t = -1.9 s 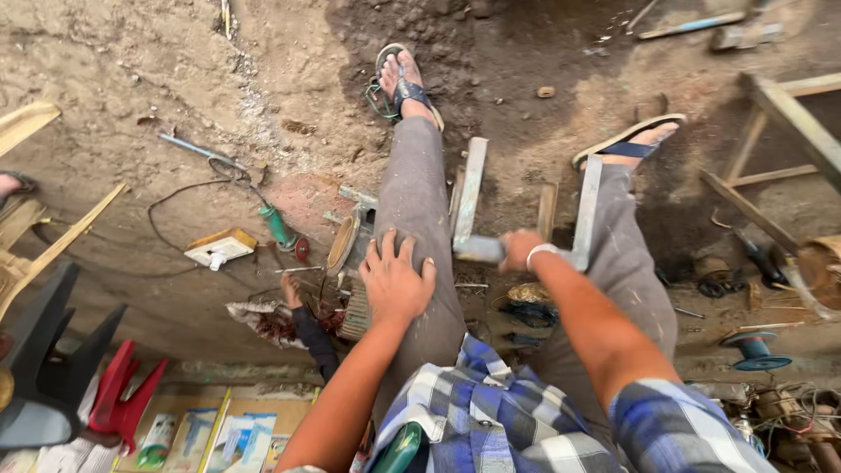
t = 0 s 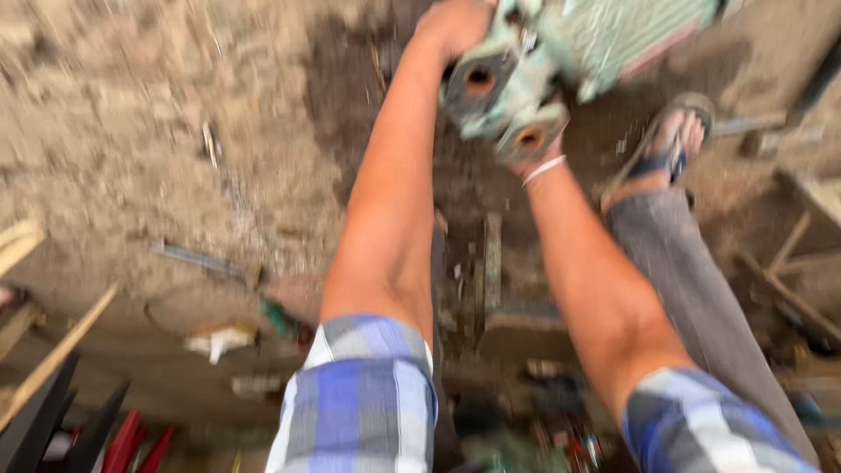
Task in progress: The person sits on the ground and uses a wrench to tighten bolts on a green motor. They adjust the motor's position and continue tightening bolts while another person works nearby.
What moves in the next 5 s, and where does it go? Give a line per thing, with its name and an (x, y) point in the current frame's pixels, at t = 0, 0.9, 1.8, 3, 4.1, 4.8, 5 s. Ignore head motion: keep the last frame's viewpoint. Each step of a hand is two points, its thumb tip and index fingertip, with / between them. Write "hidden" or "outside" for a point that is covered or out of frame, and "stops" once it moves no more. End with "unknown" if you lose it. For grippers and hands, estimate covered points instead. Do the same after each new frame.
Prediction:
green electric pump motor: (578, 53) (558, 59) (545, 185) outside outside outside outside
left hand: (495, 6)/(487, 7) (476, 61)/(487, 77) (492, 230)/(516, 233) outside (549, 200)/(520, 147) (571, 226)/(575, 199) (540, 242)/(537, 213)
right hand: (555, 95)/(519, 79) (579, 89)/(556, 78) (610, 246)/(564, 248) (707, 142)/outside outside (632, 298)/(638, 241) (567, 312)/(549, 268)

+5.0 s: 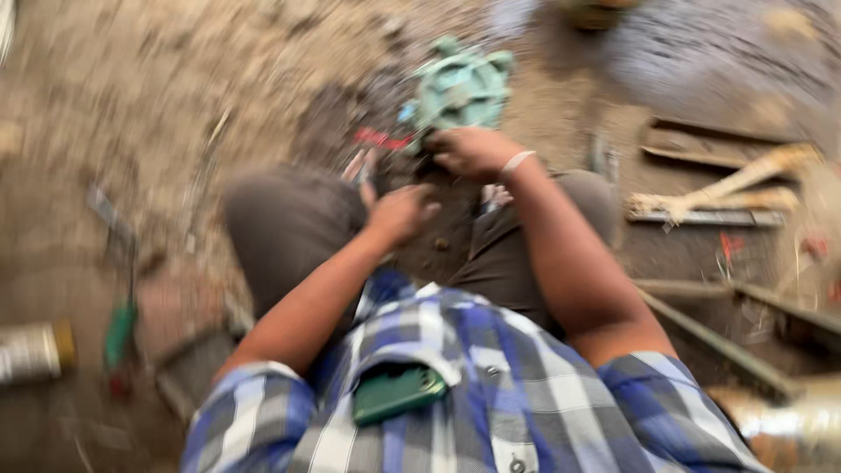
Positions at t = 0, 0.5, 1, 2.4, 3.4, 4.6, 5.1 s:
left hand: (430, 211)/(429, 196) (357, 156)/(353, 149) (348, 145)/(346, 129) (472, 138)/(477, 128) (421, 120)/(403, 115) (431, 122)/(413, 115) (412, 122)/(394, 124)
right hand: (439, 163)/(431, 148) (445, 182)/(439, 174) (462, 187)/(449, 167) (486, 167)/(486, 154) (446, 193)/(454, 186) (467, 187)/(463, 185) (441, 186)/(444, 180)

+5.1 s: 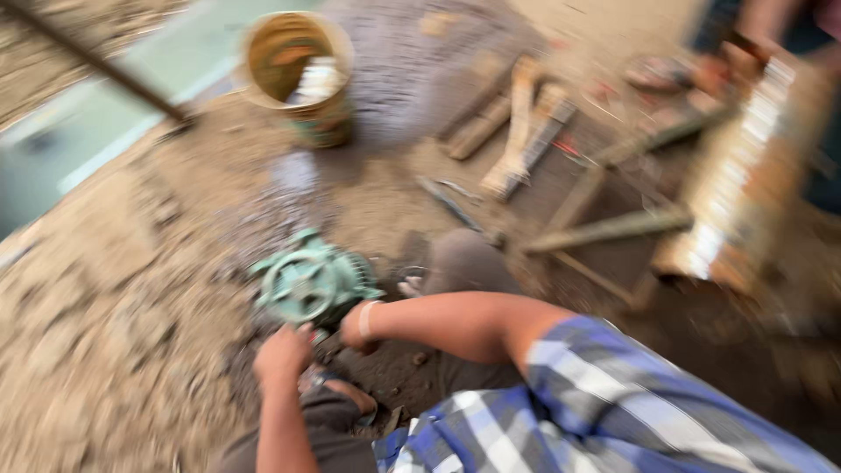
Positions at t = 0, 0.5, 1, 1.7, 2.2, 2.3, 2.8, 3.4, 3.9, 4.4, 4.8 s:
left hand: (307, 326)/(297, 335) (299, 327)/(294, 327) (295, 326)/(292, 326) (299, 353)/(293, 339) (305, 357)/(304, 345) (307, 359)/(307, 347) (312, 350)/(313, 342) (353, 277)/(353, 271) (306, 286)/(307, 276) (252, 358)/(248, 345) (258, 349)/(255, 336)
right hand: (366, 353)/(367, 343) (347, 362)/(342, 352) (349, 354)/(346, 343) (351, 358)/(345, 348) (353, 356)/(345, 345) (352, 355)/(345, 343) (350, 340)/(346, 328) (372, 353)/(364, 341) (375, 361)/(367, 352) (363, 369)/(357, 362) (373, 351)/(368, 339)

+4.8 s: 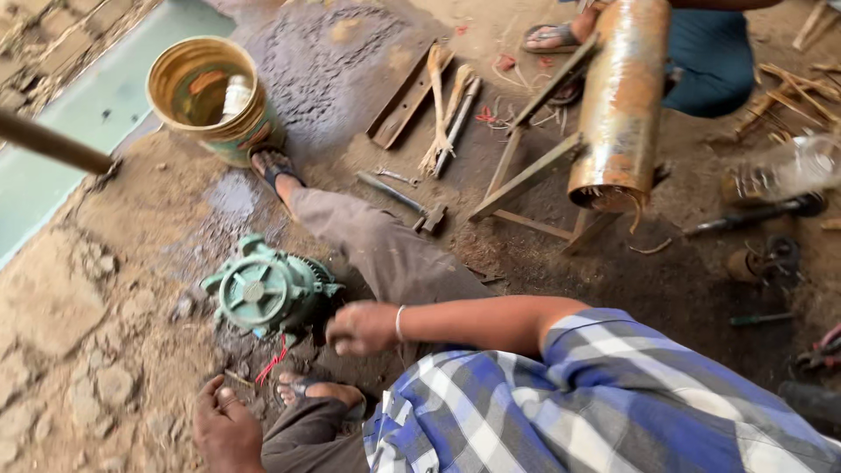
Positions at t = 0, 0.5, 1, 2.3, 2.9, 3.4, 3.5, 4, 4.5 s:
left hand: (226, 392)/(220, 381) (260, 357)/(255, 351) (275, 353)/(270, 346) (236, 420)/(230, 412) (232, 338)/(214, 320) (241, 321)/(228, 312) (249, 317)/(244, 311) (230, 317)/(228, 312) (232, 347)/(249, 332)
right hand: (342, 351)/(333, 343) (377, 297)/(395, 288) (429, 264)/(435, 262) (311, 374)/(315, 365) (323, 332)/(337, 320) (331, 310)/(339, 298) (330, 310)/(333, 298) (312, 300)/(307, 282) (324, 263)/(327, 269)

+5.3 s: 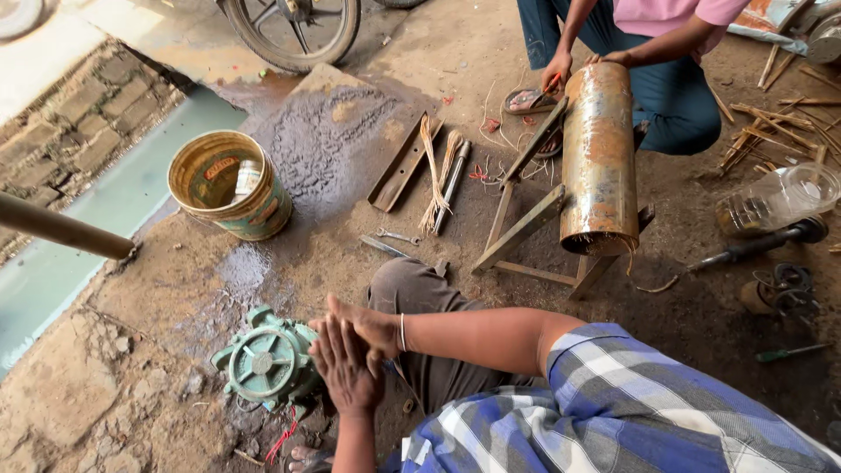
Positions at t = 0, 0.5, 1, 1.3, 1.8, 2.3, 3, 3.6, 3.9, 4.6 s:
left hand: (374, 344)/(338, 310) (318, 328)/(298, 324) (259, 364)/(235, 353) (295, 365)/(278, 352) (281, 370)/(260, 355) (290, 378)/(265, 359) (273, 406)/(258, 405) (275, 403)/(263, 408) (274, 404)/(263, 410) (291, 449)/(276, 442)
right hand: (331, 293)/(310, 326) (343, 280)/(313, 306) (322, 301)/(301, 340) (322, 301)/(301, 339) (334, 283)/(313, 298) (591, 14)/outside (348, 403)/(330, 392) (457, 117)/(453, 101) outside (326, 425)/(306, 420)

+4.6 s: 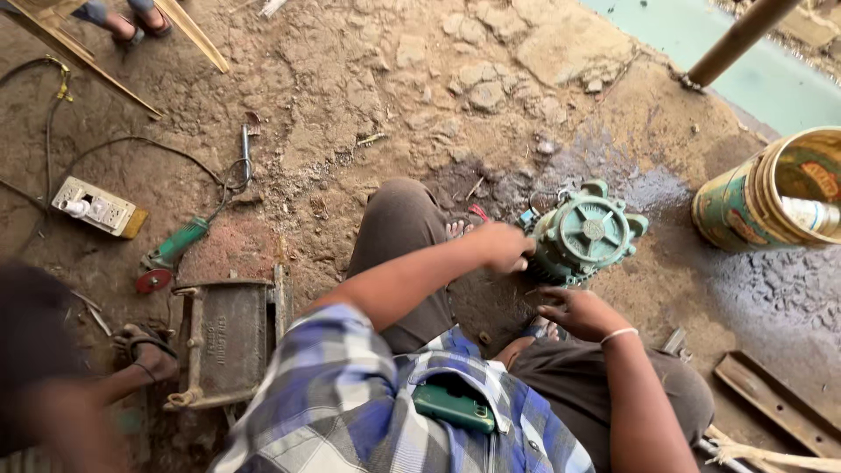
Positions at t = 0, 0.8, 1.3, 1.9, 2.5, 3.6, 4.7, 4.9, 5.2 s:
left hand: (520, 271)/(523, 256) (704, 424)/(742, 422) (585, 160)/(587, 151) (417, 190)/(406, 170) (457, 199)/(458, 187) (506, 269)/(514, 263) (508, 275)/(516, 271) stops
right hand: (542, 308)/(542, 286) (550, 304)/(553, 284) (555, 307)/(555, 283) (550, 311)/(548, 284) (554, 314)/(553, 291) (561, 297)/(561, 278) (563, 302)/(566, 281) stops

